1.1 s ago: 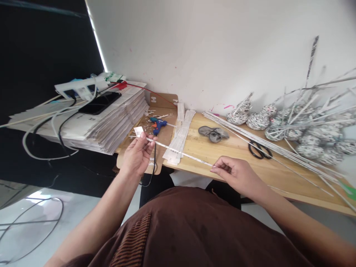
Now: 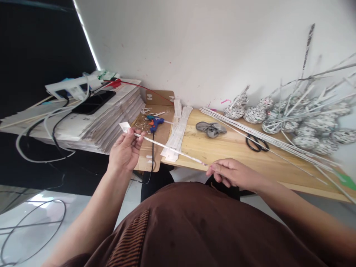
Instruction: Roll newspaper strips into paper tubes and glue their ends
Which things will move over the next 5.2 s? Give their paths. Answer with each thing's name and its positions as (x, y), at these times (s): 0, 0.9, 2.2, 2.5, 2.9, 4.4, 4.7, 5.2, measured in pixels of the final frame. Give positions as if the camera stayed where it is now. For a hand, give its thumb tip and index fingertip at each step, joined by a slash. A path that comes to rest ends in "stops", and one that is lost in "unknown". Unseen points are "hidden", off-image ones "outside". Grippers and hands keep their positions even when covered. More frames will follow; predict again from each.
rolled newspaper tube: (200, 162) (204, 156) (189, 162) (187, 162) (193, 166) (187, 170) stops
left hand: (131, 128)/(134, 131) (134, 135)/(136, 136) (136, 135)/(138, 136) (139, 136)/(141, 137) (140, 137)/(142, 137) (152, 143)/(154, 143) (153, 144)/(155, 144) (154, 145)/(156, 142)
right hand: (211, 166)/(209, 175) (208, 158)/(206, 158) (199, 165)/(202, 176) (195, 165)/(198, 173) (195, 163)/(198, 175) (176, 161)/(181, 171) (175, 164)/(181, 170) (174, 156)/(176, 164)

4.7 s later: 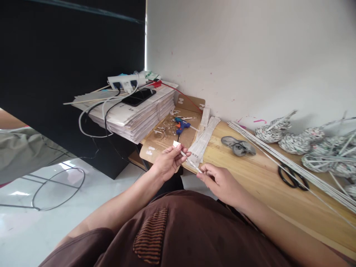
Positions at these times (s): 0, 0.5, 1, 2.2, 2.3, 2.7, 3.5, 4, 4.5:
rolled newspaper tube: (210, 183) (211, 183) (199, 175) (183, 164) (184, 165) (184, 167) stops
blue hot glue gun: (182, 125) (182, 125) (182, 125) (184, 122) (183, 121) (186, 112) (196, 138) (197, 141) (195, 142)
left hand: (180, 146)/(183, 147) (181, 148)/(184, 145) (179, 146)/(180, 141) (164, 141)/(164, 140) (164, 141)/(164, 140) (164, 141)/(164, 140) (168, 135)/(169, 131) stops
right hand: (200, 172)/(203, 180) (199, 164)/(197, 172) (174, 141)/(179, 146) (183, 126)/(181, 126) (182, 126)/(180, 125) (183, 124)/(184, 122) (191, 150)/(189, 150) (191, 154)/(191, 155) (190, 154)/(189, 150)

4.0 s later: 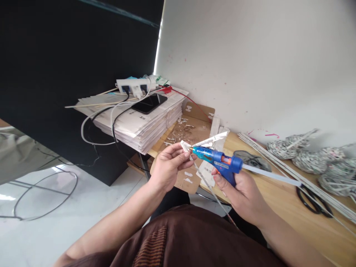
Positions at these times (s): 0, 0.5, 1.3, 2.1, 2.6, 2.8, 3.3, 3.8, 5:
rolled newspaper tube: (212, 192) (211, 192) (210, 193) (206, 192) (202, 186) (204, 188) (217, 184) (239, 204) (254, 220)
blue hot glue gun: (221, 162) (220, 163) (216, 169) (208, 131) (192, 132) (190, 134) stops
left hand: (190, 154)/(186, 146) (189, 154)/(184, 147) (187, 155)/(181, 149) (181, 154)/(176, 152) (177, 154)/(175, 154) (179, 155)/(176, 154) (189, 153)/(187, 153) (206, 161)/(200, 160) (223, 166)/(225, 166)
right hand: (215, 177)/(213, 177) (213, 176)/(210, 170) (210, 178)/(208, 172) (208, 132)/(202, 143) (190, 132)/(194, 140) (188, 132)/(194, 142) (202, 172)/(204, 178) (220, 181)/(215, 192) (235, 188)/(226, 201)

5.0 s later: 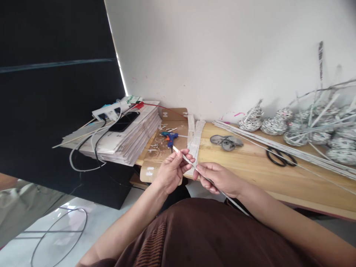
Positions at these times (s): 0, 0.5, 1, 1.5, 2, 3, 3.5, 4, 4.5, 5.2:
rolled newspaper tube: (214, 184) (218, 182) (224, 190) (231, 189) (227, 191) (225, 192) (224, 191) (223, 191) (221, 186) (262, 184)
left hand: (183, 152)/(187, 152) (178, 152)/(179, 151) (189, 157)/(185, 157) (194, 158)/(193, 152) (194, 160)/(194, 157) (196, 160)/(198, 162) (193, 159)/(195, 161) (192, 157)/(194, 158) (175, 153)/(180, 152) (194, 178)/(200, 164)
right hand: (197, 166)/(196, 178) (201, 167)/(199, 179) (205, 173)/(204, 184) (214, 169)/(212, 182) (212, 175)/(213, 191) (208, 174)/(208, 187) (207, 173)/(206, 187) (204, 171)/(206, 185) (205, 176)/(207, 188) (209, 178)/(211, 180)

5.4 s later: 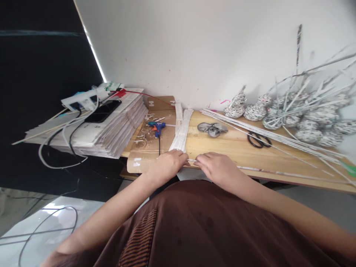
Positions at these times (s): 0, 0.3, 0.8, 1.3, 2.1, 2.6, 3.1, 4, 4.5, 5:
rolled newspaper tube: (245, 168) (239, 174) (227, 186) (227, 186) (210, 171) (210, 169) (218, 186) (203, 168) (200, 165) (199, 165)
left hand: (185, 163)/(186, 163) (181, 163)/(182, 162) (180, 163)/(181, 163) (179, 164)/(181, 163) (176, 150)/(178, 148) (183, 154)/(188, 151) (202, 172)/(208, 174) (154, 144)/(155, 137) (173, 153)/(174, 146) (170, 147)/(171, 150)
right hand: (197, 164)/(199, 170) (195, 164)/(197, 171) (193, 166)/(195, 176) (191, 166)/(192, 177) (190, 160)/(190, 167) (189, 157)/(190, 170) (181, 154)/(180, 166) (201, 162)/(198, 172) (200, 162)/(202, 170) (201, 170)/(201, 169)

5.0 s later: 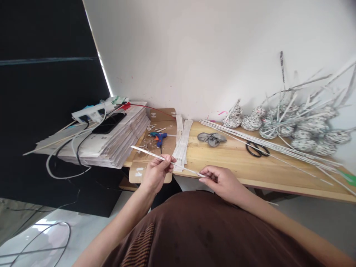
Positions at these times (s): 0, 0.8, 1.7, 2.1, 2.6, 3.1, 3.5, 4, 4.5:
rolled newspaper tube: (199, 174) (196, 172) (189, 168) (189, 168) (184, 164) (183, 165) (179, 167) (179, 165) (182, 167)
left hand: (172, 157)/(172, 160) (181, 165)/(180, 161) (183, 166)/(183, 165) (188, 167)/(187, 167) (187, 166)/(186, 165) (185, 165)/(185, 165) (194, 172)/(193, 171) (193, 172)/(192, 172) (191, 170)/(190, 169)
right hand: (202, 179)/(201, 179) (200, 175)/(198, 176) (200, 176)/(199, 178) (200, 175)/(199, 177) (206, 172)/(204, 177) (203, 173)/(204, 185) (200, 176)/(203, 187) (197, 177)/(201, 183) (199, 174)/(202, 184)

